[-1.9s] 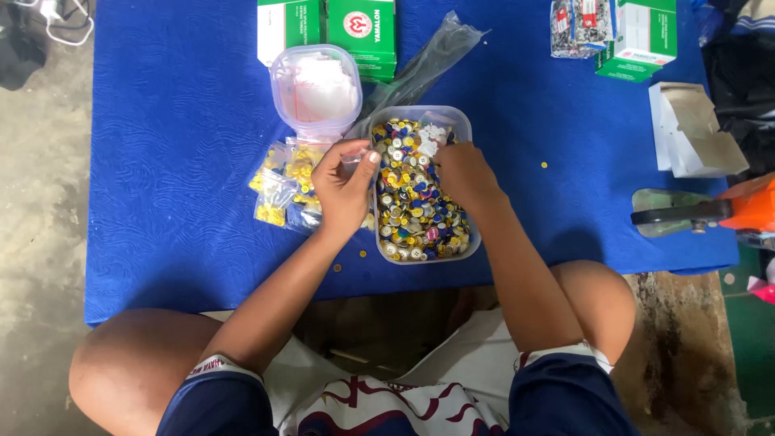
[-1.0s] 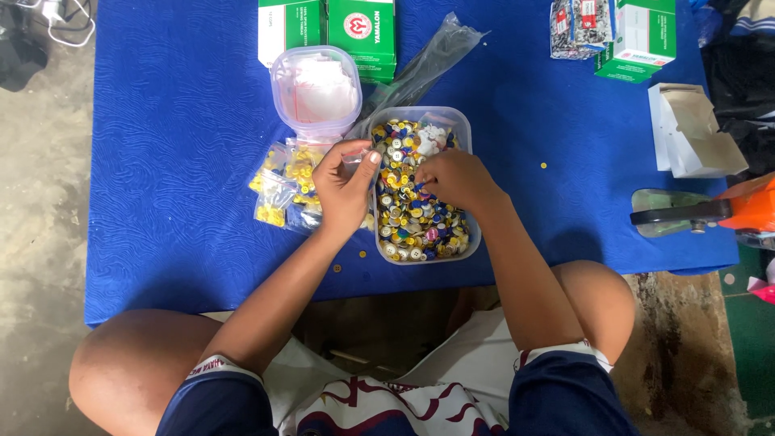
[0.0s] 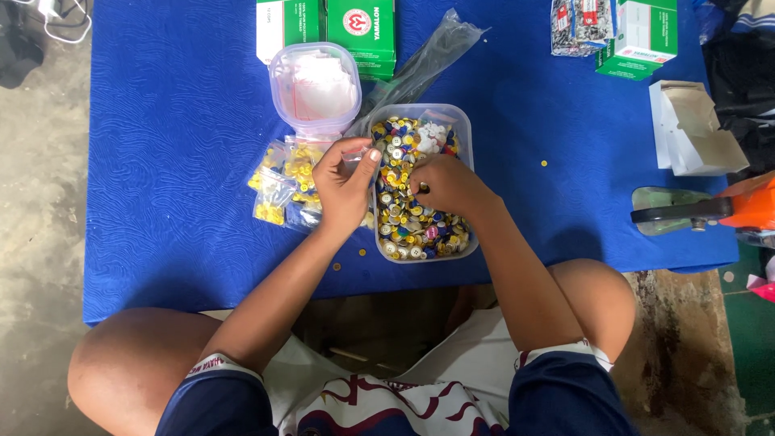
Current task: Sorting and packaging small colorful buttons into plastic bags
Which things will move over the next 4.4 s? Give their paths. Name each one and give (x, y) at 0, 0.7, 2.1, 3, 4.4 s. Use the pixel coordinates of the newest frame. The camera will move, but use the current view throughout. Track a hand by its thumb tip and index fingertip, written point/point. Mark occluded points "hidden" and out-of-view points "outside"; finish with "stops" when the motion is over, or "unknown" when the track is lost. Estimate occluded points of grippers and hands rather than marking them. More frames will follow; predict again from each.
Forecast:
small clear zip bag: (356, 155) (355, 156) (384, 164) (397, 161) (398, 168)
left hand: (377, 150)/(370, 141) (377, 151)/(371, 140) (390, 157)/(403, 145) (402, 164)/(408, 146) (411, 174)/(413, 148)
right hand: (414, 193)/(414, 193) (424, 182)/(429, 181) (434, 190)/(443, 184) (435, 178)/(440, 162) (450, 164)/(461, 148)

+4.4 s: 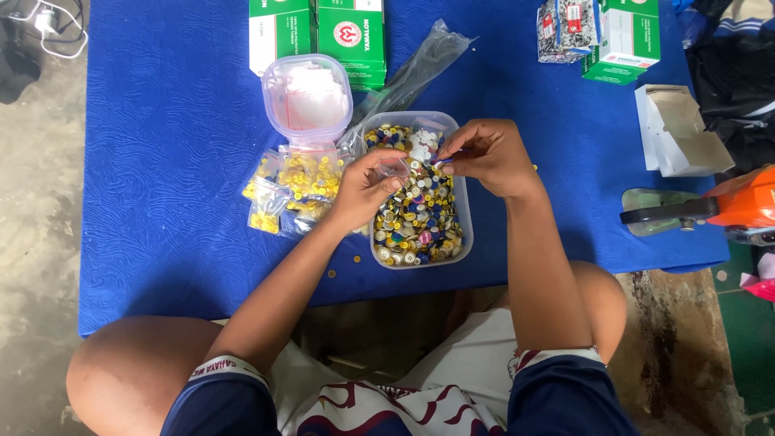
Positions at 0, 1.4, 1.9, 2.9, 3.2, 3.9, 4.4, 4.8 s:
small blue button: (438, 163) (435, 166) hidden hidden (416, 176) (413, 166) (414, 169) hidden
right hand: (442, 169)/(452, 152) (437, 173)/(447, 155) (435, 158)/(434, 153) (421, 178)/(421, 174) (417, 181)/(419, 177) (410, 172)/(412, 162) (413, 176)/(415, 163) (415, 175)/(422, 177)

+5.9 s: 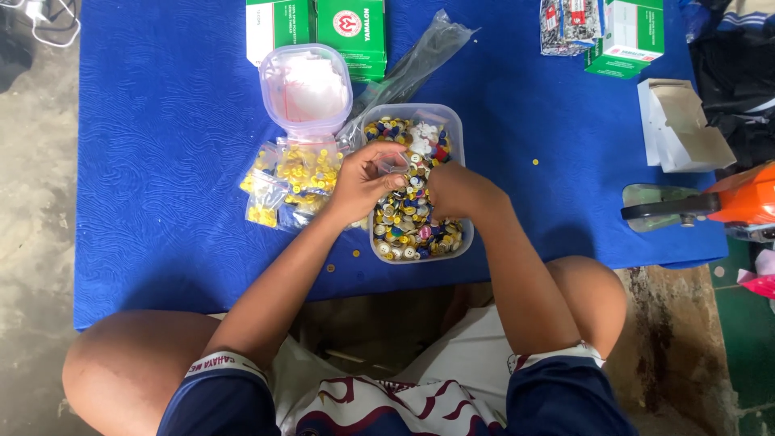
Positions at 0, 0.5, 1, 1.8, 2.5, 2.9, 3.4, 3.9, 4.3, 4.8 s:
left hand: (405, 181)/(402, 148) (405, 182)/(403, 149) (408, 187)/(403, 152) (407, 181)/(404, 150) (409, 191)/(402, 151) (410, 194)/(403, 153) (412, 196)/(405, 153) (411, 195)/(404, 152) (413, 197)/(406, 154) (406, 184)/(402, 150)
right hand: (430, 222)/(438, 209) (429, 206)/(434, 204) (424, 155)/(423, 160) (437, 196)/(438, 199) (441, 174)/(433, 158) (441, 177)/(440, 169) (441, 179)/(437, 178) (435, 183)/(436, 183) (400, 164)/(392, 157) (414, 202)/(415, 198)

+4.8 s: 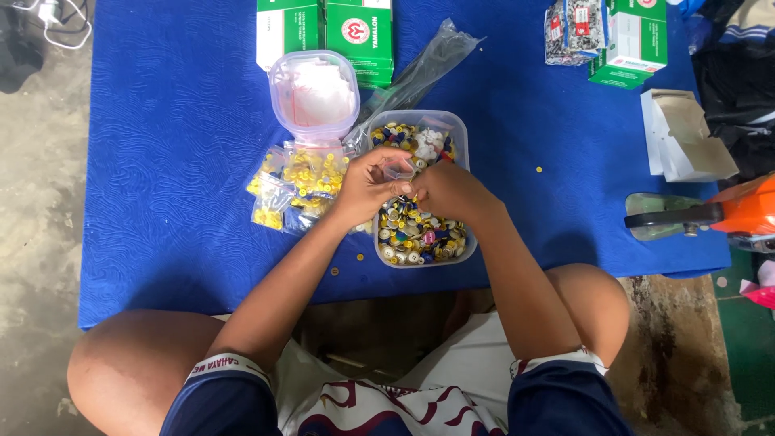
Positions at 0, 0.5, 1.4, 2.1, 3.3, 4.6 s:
small clear zip bag: (396, 171) (396, 170) (400, 174) (357, 144) (362, 148) (367, 150)
left hand: (413, 189)/(409, 155) (411, 186)/(409, 155) (416, 197)/(411, 159) (366, 138)/(366, 122) (373, 142)/(374, 128) (392, 156)/(385, 133)
right hand: (420, 207)/(421, 203) (409, 204)/(426, 207) (420, 162)/(416, 156) (386, 199)/(376, 165) (394, 168)/(390, 172) (403, 176)/(398, 169)

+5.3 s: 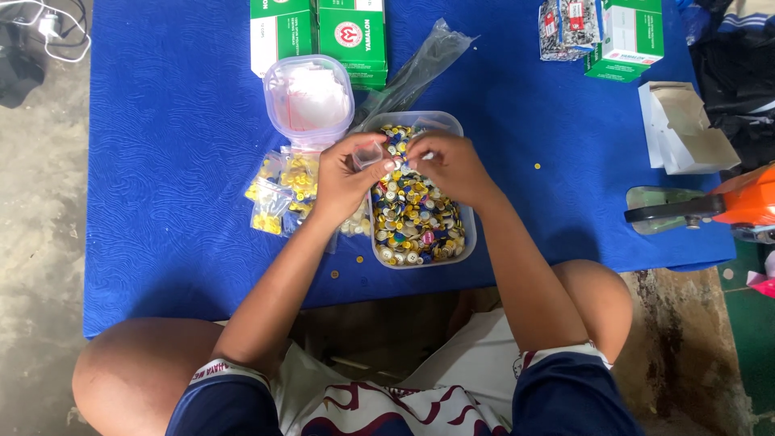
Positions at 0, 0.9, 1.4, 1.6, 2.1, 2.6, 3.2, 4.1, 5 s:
small clear zip bag: (368, 156) (362, 153) (361, 160) (363, 167) (382, 174) (383, 172) (384, 164) hidden hidden
left hand: (401, 165)/(391, 138) (359, 135)/(374, 121) (354, 134)/(370, 123) (360, 139)/(378, 129) (396, 156)/(397, 166) (398, 162)/(391, 152) (369, 156)/(364, 143) (354, 179)/(350, 169) (351, 172)/(344, 171)
right hand: (410, 163)/(406, 160) (408, 172)/(409, 170) (418, 163)/(414, 159) (421, 164)/(416, 159) (400, 158)/(397, 150) (397, 160)/(399, 159) (401, 155)/(402, 155) (379, 157)/(372, 146) (324, 103)/(320, 98)

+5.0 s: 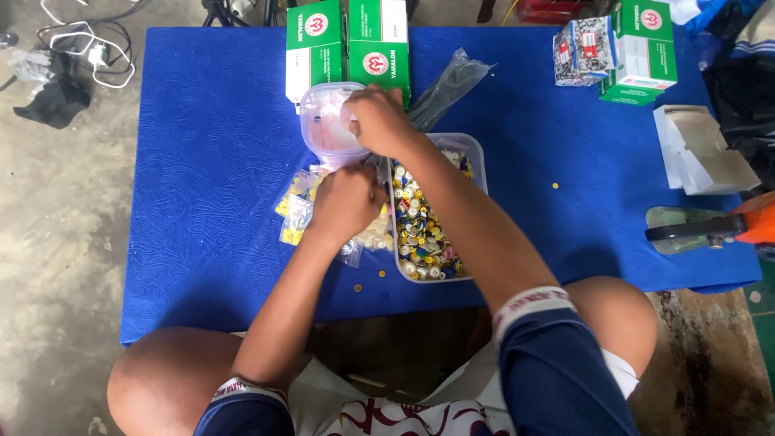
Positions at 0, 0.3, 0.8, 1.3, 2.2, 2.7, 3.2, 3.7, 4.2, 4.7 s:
small clear zip bag: (348, 119) (389, 171) (413, 190) (418, 178) (439, 185) (444, 197) (452, 186) (410, 162) (388, 183) (384, 186)
left hand: (377, 190)/(371, 189) (373, 164)/(384, 165) (419, 183)/(408, 186) (421, 177)/(422, 177) (439, 197)/(446, 173) (454, 216)/(475, 173) (459, 202)/(461, 172) (422, 160)/(415, 136) (393, 186)/(392, 163) (391, 180)/(395, 161)
right hand: (352, 127)/(348, 122) (393, 181)/(375, 177) (414, 204)/(413, 203) (426, 188)/(425, 185) (459, 206)/(433, 198) (464, 201)/(441, 190) (469, 197)/(458, 188) (455, 208)/(449, 198) (424, 214)/(429, 186) (429, 231)/(419, 209)

